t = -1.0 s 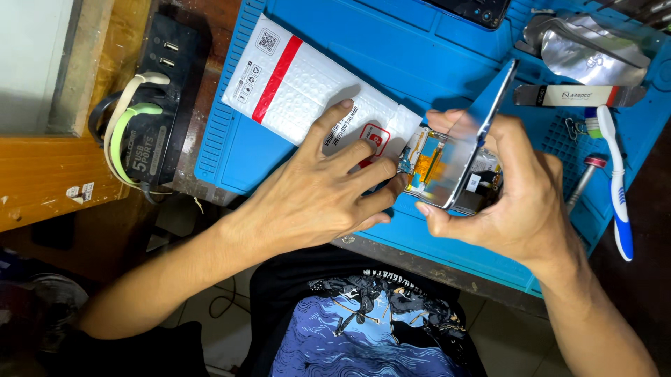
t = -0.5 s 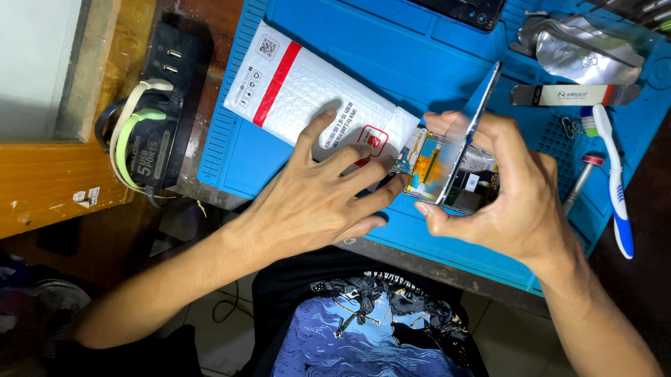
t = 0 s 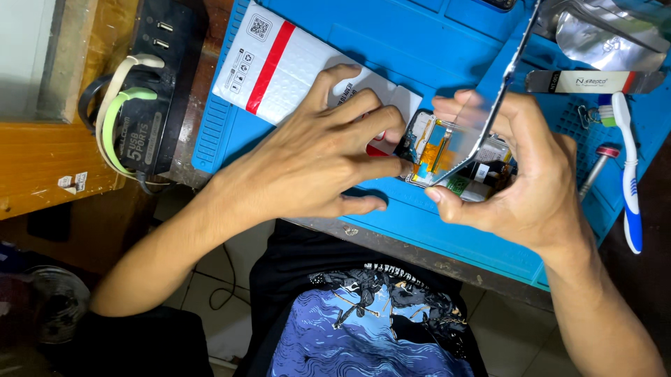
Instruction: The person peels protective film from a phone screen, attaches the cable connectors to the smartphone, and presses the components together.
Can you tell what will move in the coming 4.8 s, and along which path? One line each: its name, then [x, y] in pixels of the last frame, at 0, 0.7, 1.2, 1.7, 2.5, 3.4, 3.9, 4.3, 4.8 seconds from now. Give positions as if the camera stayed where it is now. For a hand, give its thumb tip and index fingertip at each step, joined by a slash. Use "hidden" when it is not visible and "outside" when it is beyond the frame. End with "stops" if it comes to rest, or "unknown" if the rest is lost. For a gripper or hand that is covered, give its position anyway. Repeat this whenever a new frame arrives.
black phone screen panel: [484, 120] [456, 109] [462, 108] [391, 120] [397, 100] [336, 109] [337, 117] [334, 119] [335, 124]
white bubble mailer with red stripe: [312, 84] [312, 84] [312, 84] [312, 84] [312, 84] [312, 84] [312, 157] [323, 161] [330, 162]
left hand: [385, 206]/[397, 165] [393, 194]/[395, 172] [399, 197]/[397, 167] [396, 190]/[391, 182] [385, 205]/[381, 179] [306, 191]/outside [290, 169]/[296, 44] [287, 168]/[294, 50] [290, 157]/[291, 64]
right hand: [427, 188]/[470, 110] [424, 192]/[467, 103] [423, 190]/[469, 103] [411, 197]/[457, 95] [414, 189]/[453, 92] [379, 172]/[405, 88] [378, 173]/[399, 89] [380, 210]/[431, 86] [371, 191]/[412, 89]

